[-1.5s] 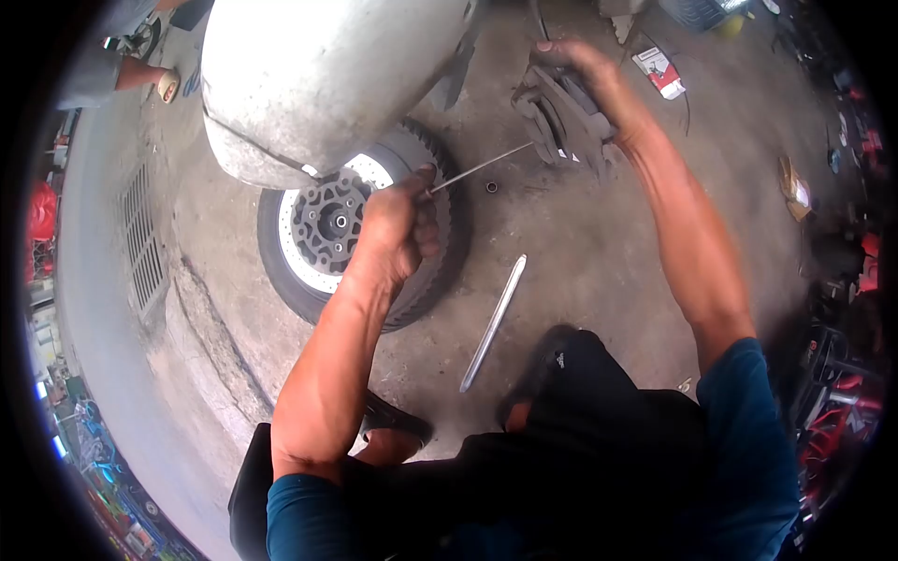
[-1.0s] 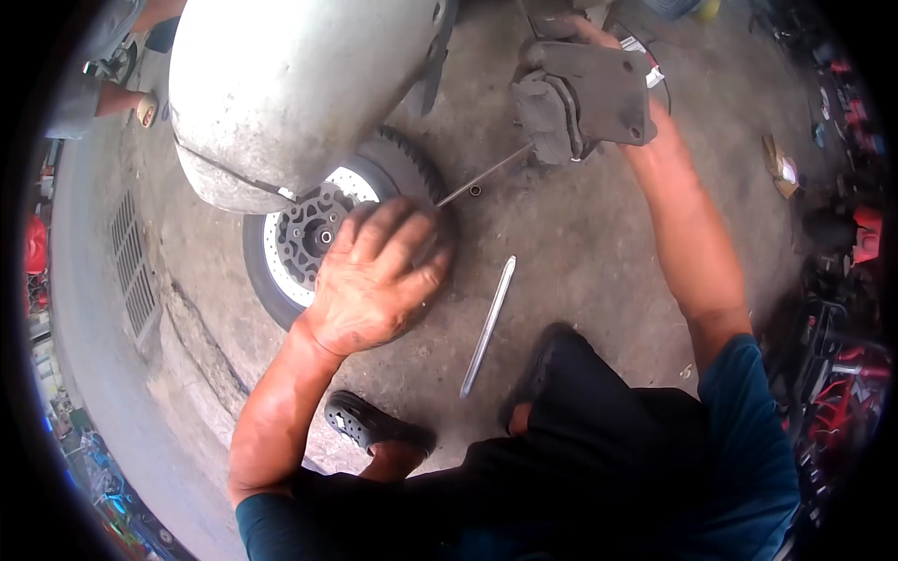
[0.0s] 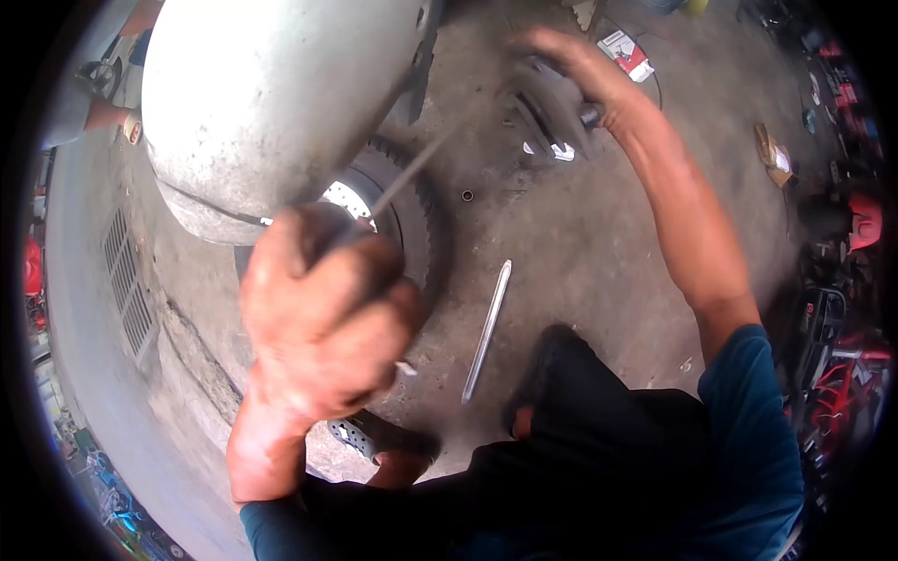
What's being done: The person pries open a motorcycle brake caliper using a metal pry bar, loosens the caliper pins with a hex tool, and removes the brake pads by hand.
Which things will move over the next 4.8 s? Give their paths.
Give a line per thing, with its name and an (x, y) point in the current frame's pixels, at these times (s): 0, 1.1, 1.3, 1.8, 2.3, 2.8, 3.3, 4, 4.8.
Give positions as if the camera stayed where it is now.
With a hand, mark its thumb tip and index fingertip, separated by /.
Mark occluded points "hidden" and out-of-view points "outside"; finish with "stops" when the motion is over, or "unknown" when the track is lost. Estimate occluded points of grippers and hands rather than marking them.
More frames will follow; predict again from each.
T-handle hex key with black and orange grip: (370, 217) (485, 212) (484, 206) (498, 206) (471, 202) (424, 166) (475, 187) (561, 164) hidden
dark brake caliper with mounting bracket: (547, 109) (582, 106) (584, 104) (574, 109) (582, 104) (500, 111) (545, 113) (643, 96) (585, 101)
left hand: (392, 316)/(396, 296) (507, 212)/(489, 178) (506, 211)/(491, 174) (492, 210)/(504, 175) (471, 228)/(443, 183) (442, 183)/(454, 199) (501, 298)/(510, 245) (455, 86)/(463, 88) (548, 259)/(550, 147)
right hand: (517, 44)/(504, 44) (574, 14)/(547, 42) (559, 17)/(525, 47) (541, 46)/(507, 38) (562, 24)/(519, 33) (507, 24)/(485, 44) (527, 29)/(503, 45) (607, 28)/(581, 31) (552, 25)/(517, 34)

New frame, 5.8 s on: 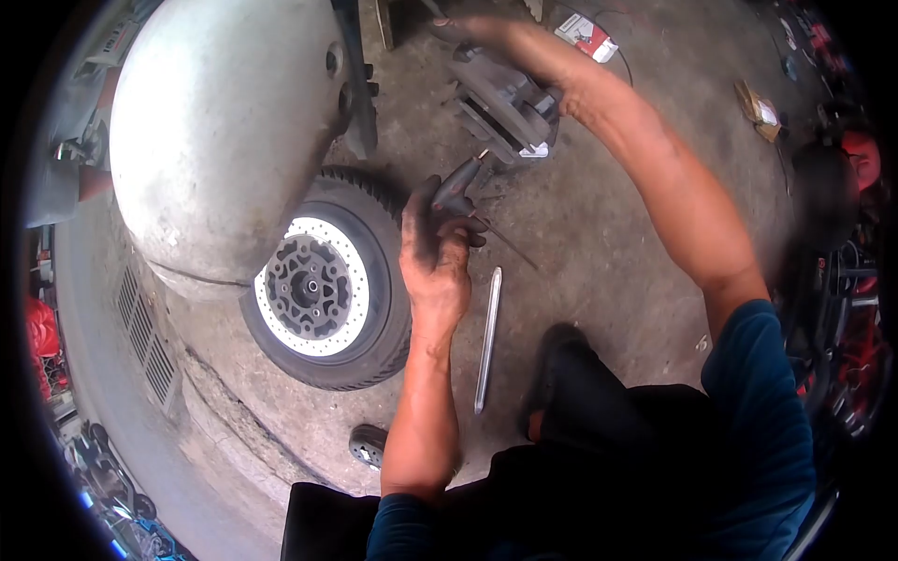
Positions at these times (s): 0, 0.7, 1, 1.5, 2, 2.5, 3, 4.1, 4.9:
T-handle hex key with black and orange grip: (470, 208) (406, 264) (376, 262) (374, 263) (382, 268) (384, 264) (393, 254) (361, 254) (332, 247)
dark brake caliper with mounting bracket: (502, 101) (510, 104) (520, 100) (516, 100) (518, 103) (512, 103) (511, 105) (486, 116) (478, 107)
left hand: (467, 218)/(434, 184) (384, 278)/(374, 258) (359, 281)/(345, 262) (357, 282)/(346, 266) (389, 293)/(390, 282) (357, 278)/(375, 260) (410, 285)/(361, 245) (295, 251)/(318, 240) (281, 263)/(312, 246)
right hand: (446, 32)/(427, 47) (464, 13)/(455, 49) (467, 22)/(438, 39) (463, 23)/(434, 42) (466, 19)/(444, 43) (452, 23)/(425, 47) (473, 24)/(453, 45) (445, 20)/(428, 41) (452, 27)/(420, 41)

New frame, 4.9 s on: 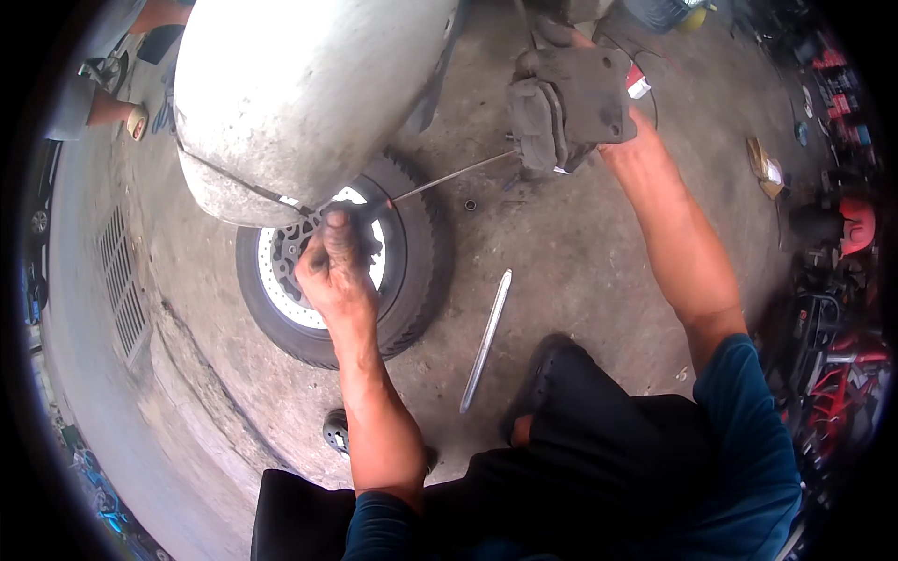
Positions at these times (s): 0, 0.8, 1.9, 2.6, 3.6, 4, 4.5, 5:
T-handle hex key with black and orange grip: (393, 202) (400, 208) (400, 204) (392, 229) (436, 237) stops
dark brake caliper with mounting bracket: (564, 108) (561, 116) (565, 120) (563, 125) (565, 121) (536, 116) (513, 98) (502, 111)
worn brake pad: hidden hidden hidden hidden hidden (515, 124) (500, 117) (474, 143)
worn brake pad: hidden hidden hidden hidden hidden (527, 121) (511, 113) (486, 139)
left hand: (334, 206)/(357, 202) (344, 230)/(323, 203) (330, 230)/(362, 180) (416, 195)/(426, 197) (485, 167)/(485, 165) (538, 187)/(500, 159) (513, 172)/(500, 154) (479, 183)/(457, 174)
right hand: (563, 34)/(529, 35) (566, 37)/(534, 42) (555, 40)/(534, 65) (552, 39)/(531, 64) (548, 39)/(516, 59) (522, 24)/(498, 55) (531, 23)/(505, 40) (518, 27)/(495, 59)

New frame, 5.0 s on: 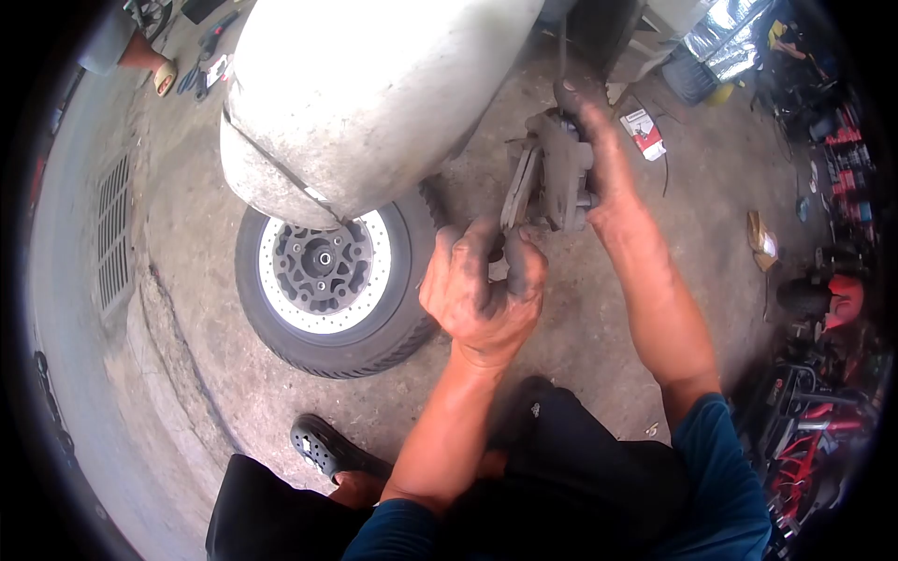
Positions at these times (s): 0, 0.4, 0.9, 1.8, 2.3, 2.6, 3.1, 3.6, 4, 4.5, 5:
dark brake caliper with mounting bracket: (557, 171) (560, 174) (563, 181) (558, 119) (552, 138) (549, 149) stops
worn brake pad: (515, 189) (478, 228) (491, 281) (493, 287) (496, 270) (536, 289) (530, 274) (517, 268) (518, 271) (515, 276) (544, 296)
worn brake pad: (526, 188) (468, 210) hidden hidden hidden (547, 289) (555, 285) (560, 281) (563, 282) (553, 246) hidden
left hand: (510, 227)/(494, 215) (441, 252)/(444, 251) (471, 300)/(478, 299) (476, 300)/(478, 304) (472, 288)/(475, 287) (527, 310)/(525, 294) (525, 297)/(526, 293) (504, 289)/(510, 296) (505, 290)/(510, 296) (501, 295)/(506, 298) (531, 311)/(531, 315)
right hand: (570, 84)/(539, 108) (577, 93)/(553, 105) (583, 98)/(552, 115) (548, 90)/(546, 94) (566, 222)/(555, 228) (567, 257)/(534, 258) (569, 257)/(538, 251) (580, 250)/(544, 244) (584, 251)/(545, 246) (561, 251)/(554, 244) (553, 269)/(535, 266)

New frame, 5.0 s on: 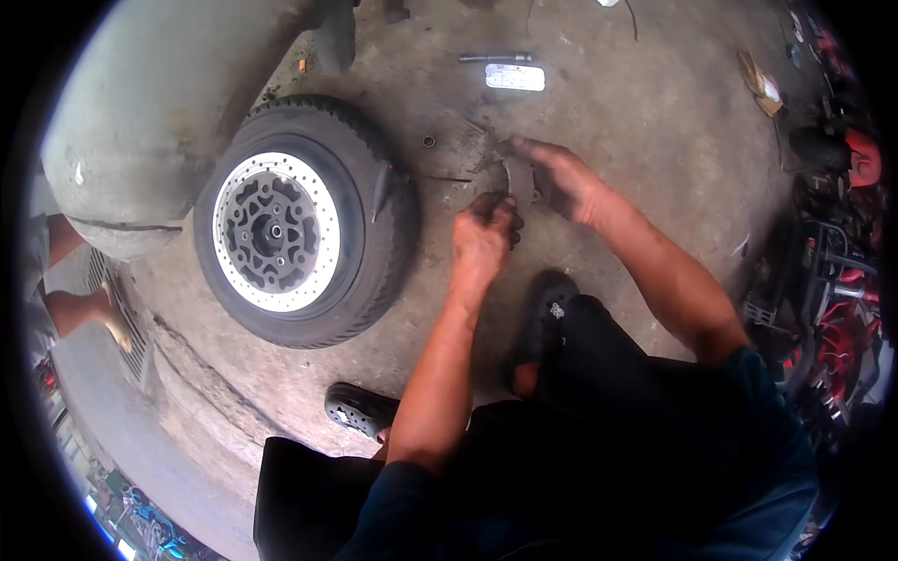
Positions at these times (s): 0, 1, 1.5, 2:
left hand: (510, 205)/(513, 208) (395, 538)/(391, 525) unknown
right hand: (519, 148)/(500, 151) (652, 317)/(636, 298) unknown

